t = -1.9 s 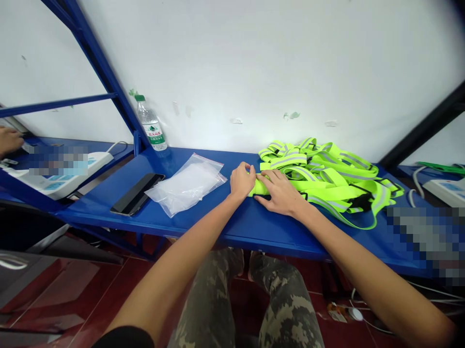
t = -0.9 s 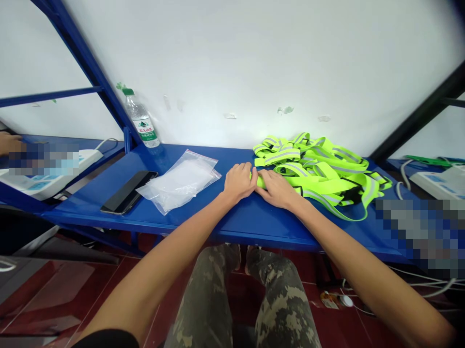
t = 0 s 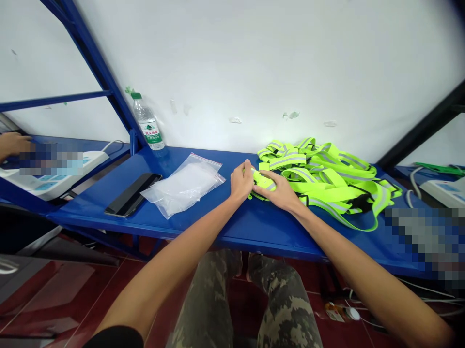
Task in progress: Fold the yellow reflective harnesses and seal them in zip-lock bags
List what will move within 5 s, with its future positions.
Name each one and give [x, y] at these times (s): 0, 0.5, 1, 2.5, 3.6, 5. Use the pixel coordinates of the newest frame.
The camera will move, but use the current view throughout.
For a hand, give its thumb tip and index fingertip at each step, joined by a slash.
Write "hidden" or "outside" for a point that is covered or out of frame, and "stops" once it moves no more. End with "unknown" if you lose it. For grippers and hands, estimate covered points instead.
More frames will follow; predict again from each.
folded yellow reflective harness: [262, 183] [256, 182] [259, 180] [265, 181] [265, 186] [275, 184]
clear zip-lock bag: [190, 179] [190, 179] [196, 178] [241, 169] [240, 163] [248, 165]
left hand: [247, 160]/[254, 171] [237, 156]/[238, 157] [237, 174]/[232, 162] [249, 174]/[247, 165] [251, 165]/[251, 164] [265, 190]/[273, 175]
right hand: [252, 188]/[255, 174] [249, 183]/[251, 176] [256, 183]/[263, 173] [260, 186]/[262, 163] [257, 188]/[255, 175] [266, 175]/[277, 170]

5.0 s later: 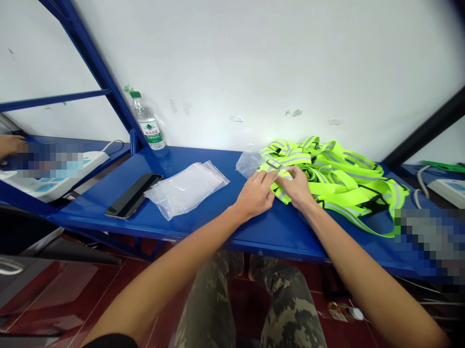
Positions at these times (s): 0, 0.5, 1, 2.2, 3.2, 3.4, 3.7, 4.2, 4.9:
folded yellow reflective harness: [278, 184] [272, 176] [257, 175] [250, 172] [250, 169] [248, 169] [249, 169] stops
left hand: [269, 190]/[277, 175] [261, 180]/[265, 168] [263, 176]/[263, 167] [268, 186]/[280, 172] [260, 184]/[268, 169] [258, 181]/[265, 173] [256, 185]/[264, 174] [269, 190]/[267, 172] [268, 191]/[265, 187]
right hand: [270, 174]/[281, 170] [269, 182]/[277, 165] [263, 182]/[271, 176] [267, 181]/[278, 174] [279, 184]/[274, 180] [277, 186]/[274, 185] [275, 186]/[274, 185] [272, 178]/[273, 180] [276, 178]/[279, 173]

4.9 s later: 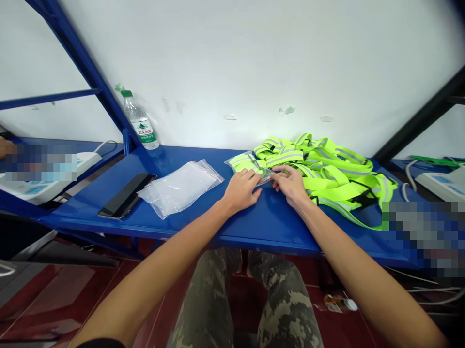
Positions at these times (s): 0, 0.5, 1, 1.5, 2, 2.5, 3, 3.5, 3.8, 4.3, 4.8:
left hand: [261, 188]/[259, 184] [259, 187]/[257, 182] [258, 182]/[258, 181] [256, 177]/[244, 169] [248, 174]/[237, 169] [247, 174]/[242, 171] [250, 173]/[248, 172] [255, 175]/[250, 171] stops
right hand: [269, 175]/[272, 170] [267, 176]/[273, 168] [264, 177]/[266, 177] [263, 169]/[265, 170] [262, 171]/[261, 173] [259, 175]/[258, 174] [259, 175]/[259, 175] [255, 179]/[262, 173] [252, 181]/[263, 172] [250, 183]/[262, 172] [258, 175]/[260, 175]

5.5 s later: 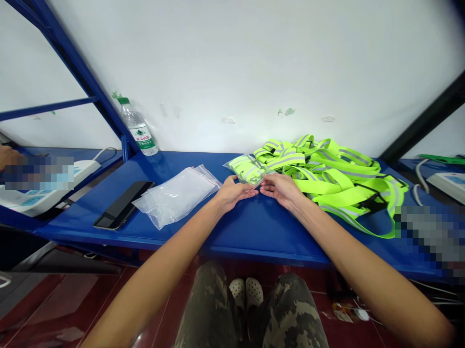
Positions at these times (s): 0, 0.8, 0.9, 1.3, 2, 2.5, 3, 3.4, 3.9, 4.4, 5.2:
right hand: [262, 176]/[265, 177] [264, 177]/[265, 176] [263, 178]/[264, 177] [261, 179]/[262, 179] [256, 182]/[256, 184] [255, 181]/[255, 184] [254, 182]/[255, 185] [256, 182]/[260, 185] [256, 184]/[259, 186] [262, 181]/[263, 181] [267, 175]/[268, 178]

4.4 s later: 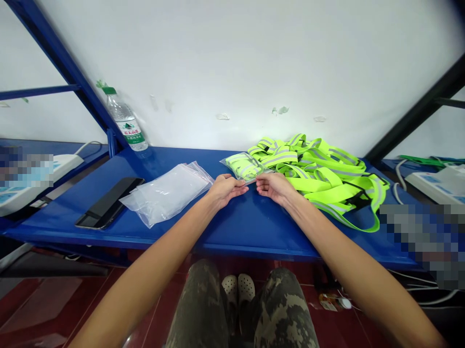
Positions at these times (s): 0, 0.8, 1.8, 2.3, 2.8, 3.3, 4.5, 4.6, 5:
folded yellow reflective harness: [243, 167] [241, 167] [237, 168] [237, 168] [239, 168] [241, 167] [242, 168] [241, 166] [237, 158]
clear zip-lock bag: [243, 167] [241, 167] [236, 168] [237, 168] [239, 168] [241, 167] [243, 168] [242, 166] [237, 157]
left hand: [244, 184]/[233, 175] [248, 184]/[239, 175] [247, 184]/[240, 175] [249, 182]/[241, 176] [248, 181]/[245, 176] [248, 180]/[243, 176] [248, 183]/[231, 166] [247, 180]/[232, 162] [245, 180]/[249, 169]
right hand: [256, 178]/[257, 179] [261, 173]/[262, 176] [260, 175]/[260, 178] [254, 178]/[253, 180] [250, 179]/[251, 182] [256, 176]/[256, 178] [256, 175]/[258, 168] [257, 176]/[257, 167] [255, 182]/[247, 161]

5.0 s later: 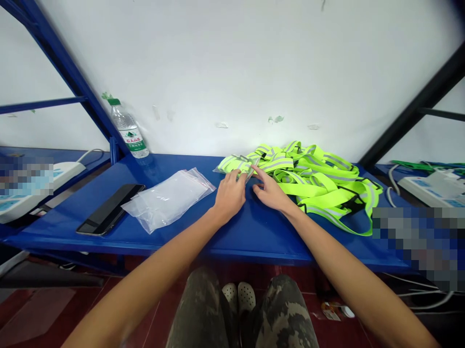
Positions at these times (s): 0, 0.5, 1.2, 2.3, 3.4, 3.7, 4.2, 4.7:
folded yellow reflective harness: [235, 166] [226, 158] [225, 162] stops
clear zip-lock bag: [235, 166] [225, 158] [226, 163] stops
yellow reflective harness with black buckle: hidden [276, 169] [274, 159] [230, 153] [241, 171] [235, 175] [236, 176] [252, 174]
tangle of yellow reflective harnesses: [315, 182] [315, 182] [323, 180] [323, 188] [319, 189] [322, 188] [319, 189] [326, 191]
left hand: [244, 186]/[248, 175] [249, 173]/[244, 159] [251, 170]/[242, 157] [212, 87]/[217, 99] [224, 132]/[214, 140] [232, 137]/[214, 133] [243, 136]/[220, 139] [275, 167]/[263, 139]
right hand: [254, 187]/[246, 168] [264, 175]/[261, 170] [277, 146]/[272, 139] [248, 185]/[255, 180] [284, 107]/[285, 99] [266, 155]/[266, 141] [291, 172]/[293, 160] [281, 127]/[282, 122]

